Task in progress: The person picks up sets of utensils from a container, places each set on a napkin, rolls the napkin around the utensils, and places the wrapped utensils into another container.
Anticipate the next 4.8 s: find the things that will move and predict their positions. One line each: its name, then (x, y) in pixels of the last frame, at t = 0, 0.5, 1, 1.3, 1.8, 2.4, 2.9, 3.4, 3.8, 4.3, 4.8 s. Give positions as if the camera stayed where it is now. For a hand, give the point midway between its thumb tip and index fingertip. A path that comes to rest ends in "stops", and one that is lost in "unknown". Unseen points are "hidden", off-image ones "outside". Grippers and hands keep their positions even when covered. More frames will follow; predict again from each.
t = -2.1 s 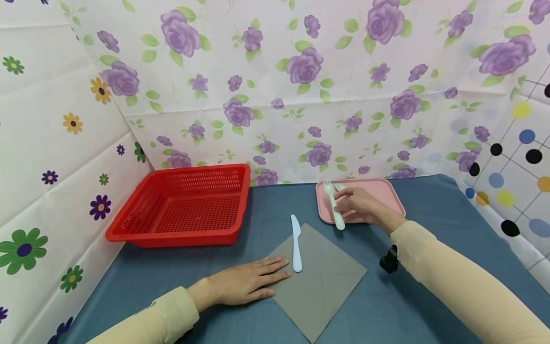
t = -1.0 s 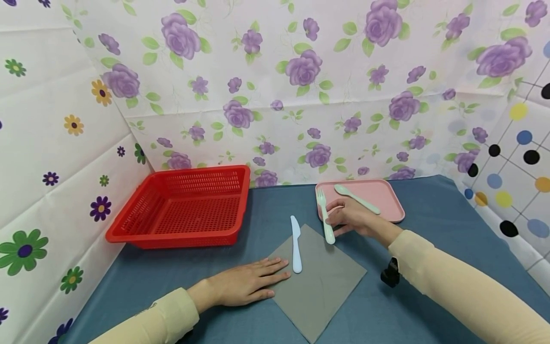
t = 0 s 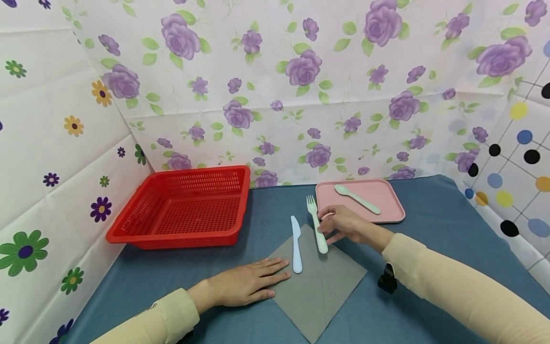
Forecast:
pale green plastic fork: (317, 226) (311, 232) (308, 236) (307, 240) (306, 240) (305, 244) stops
right hand: (313, 222) (307, 228) (305, 233) (303, 237) stops

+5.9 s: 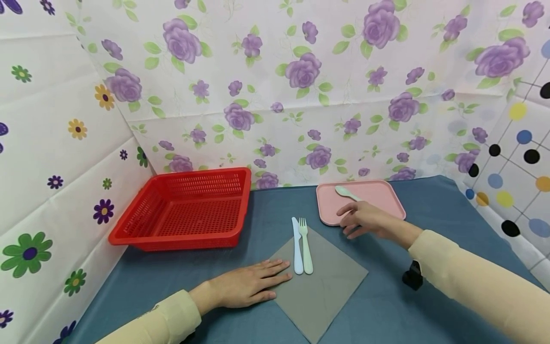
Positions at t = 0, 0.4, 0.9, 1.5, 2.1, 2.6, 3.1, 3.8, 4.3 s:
right hand: (334, 217) (346, 208) (358, 198) (361, 187) (364, 180) (365, 178) (365, 180) (366, 185) (358, 189)

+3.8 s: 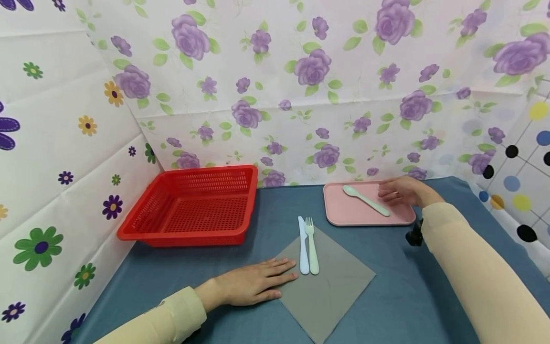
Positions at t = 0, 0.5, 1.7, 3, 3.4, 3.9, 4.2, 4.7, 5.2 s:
pale green plastic spoon: (366, 200) (366, 200) (366, 201) (367, 200) (368, 193) (364, 196) (361, 198) (352, 209) (344, 216)
right hand: (375, 185) (366, 189) (361, 197) (358, 197) (360, 190) (355, 191) (354, 194) (344, 203) (338, 209)

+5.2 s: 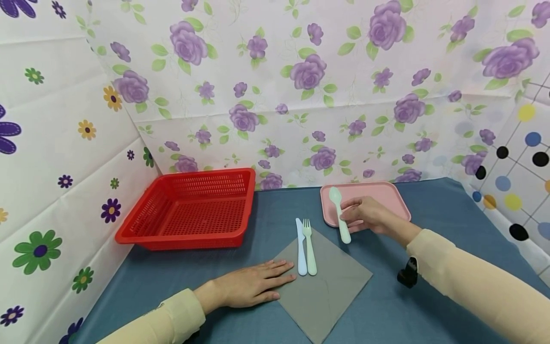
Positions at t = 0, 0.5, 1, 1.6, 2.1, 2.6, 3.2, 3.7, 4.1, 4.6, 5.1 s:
pale green plastic spoon: (339, 215) (331, 227) (323, 236) (320, 242) (318, 245) stops
right hand: (335, 210) (326, 223) (318, 230) (315, 237) (314, 240) (314, 241) (315, 242) (316, 242) (320, 230) (323, 233) (324, 263)

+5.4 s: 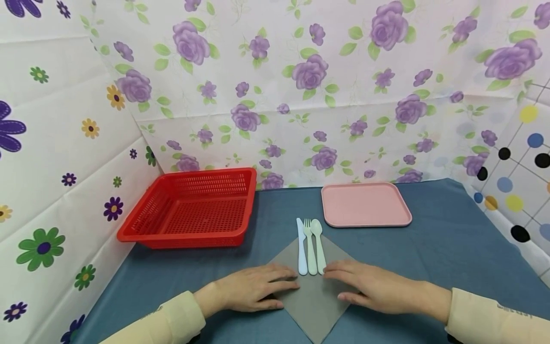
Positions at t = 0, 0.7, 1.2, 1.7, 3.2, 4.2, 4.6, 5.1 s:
gray napkin: (316, 283) (316, 283) (316, 283) (316, 283) (315, 272) (312, 258) (313, 257) (318, 258)
left hand: (288, 291) (288, 300) (284, 303) (284, 305) (288, 280) (289, 255) (295, 248) (307, 259)
right hand: (325, 283) (330, 306) (329, 309) (329, 308) (332, 280) (325, 248) stops

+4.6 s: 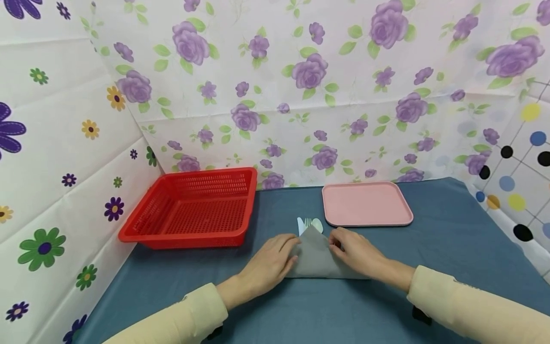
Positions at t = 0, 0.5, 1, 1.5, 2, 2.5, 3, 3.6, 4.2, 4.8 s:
left hand: (296, 247) (308, 258) (308, 256) (309, 255) (313, 253) (316, 256) stops
right hand: (325, 245) (325, 246) (324, 243) (325, 281) (326, 285) (327, 277) (325, 280) (338, 286) (365, 289) (363, 288)

